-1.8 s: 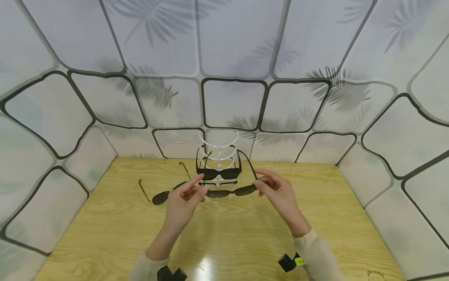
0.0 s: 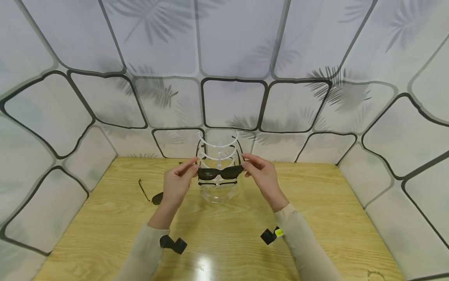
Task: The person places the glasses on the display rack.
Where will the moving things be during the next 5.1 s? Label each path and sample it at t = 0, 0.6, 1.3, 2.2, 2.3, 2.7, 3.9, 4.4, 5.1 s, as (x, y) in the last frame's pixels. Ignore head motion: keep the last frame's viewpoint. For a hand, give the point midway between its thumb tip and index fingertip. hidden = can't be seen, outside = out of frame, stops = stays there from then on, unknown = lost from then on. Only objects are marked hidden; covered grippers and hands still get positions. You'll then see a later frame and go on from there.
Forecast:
black-framed oval sunglasses: (220, 172) (219, 167) (219, 164) stops
left hand: (198, 162) (197, 158) (197, 155) (198, 154) (198, 154) (198, 155) (198, 154) (193, 160) (182, 180)
right hand: (242, 159) (241, 156) (240, 154) (239, 153) (239, 153) (239, 153) (239, 152) (243, 156) (237, 174)

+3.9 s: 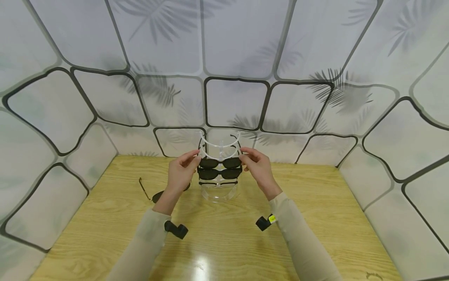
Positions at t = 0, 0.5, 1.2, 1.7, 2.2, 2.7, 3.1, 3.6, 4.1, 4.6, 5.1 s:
thin metal aviator sunglasses: (171, 190) (171, 190) (171, 190) (171, 190) (171, 190) (171, 190) (171, 190) (171, 190) (172, 190) (171, 193) (165, 201)
left hand: (199, 154) (195, 159) (184, 179) (168, 190) (157, 196) (145, 200) (143, 199) (148, 198) (150, 198) (149, 199) (143, 203)
right hand: (240, 153) (244, 156) (239, 174) (223, 184) (207, 190) (192, 191) (187, 188) (185, 185) (186, 182) (186, 184) (184, 190)

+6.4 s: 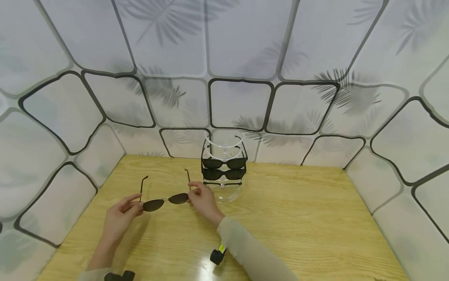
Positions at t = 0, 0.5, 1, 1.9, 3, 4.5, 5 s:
thin metal aviator sunglasses: (166, 201) (162, 196) (162, 189) (170, 176) (202, 158) (221, 150) (223, 150)
left hand: (144, 198) (141, 194) (138, 189) (143, 174) (177, 153) (197, 143) (199, 144)
right hand: (188, 188) (187, 183) (187, 175) (197, 161) (229, 147) (248, 143) (248, 144)

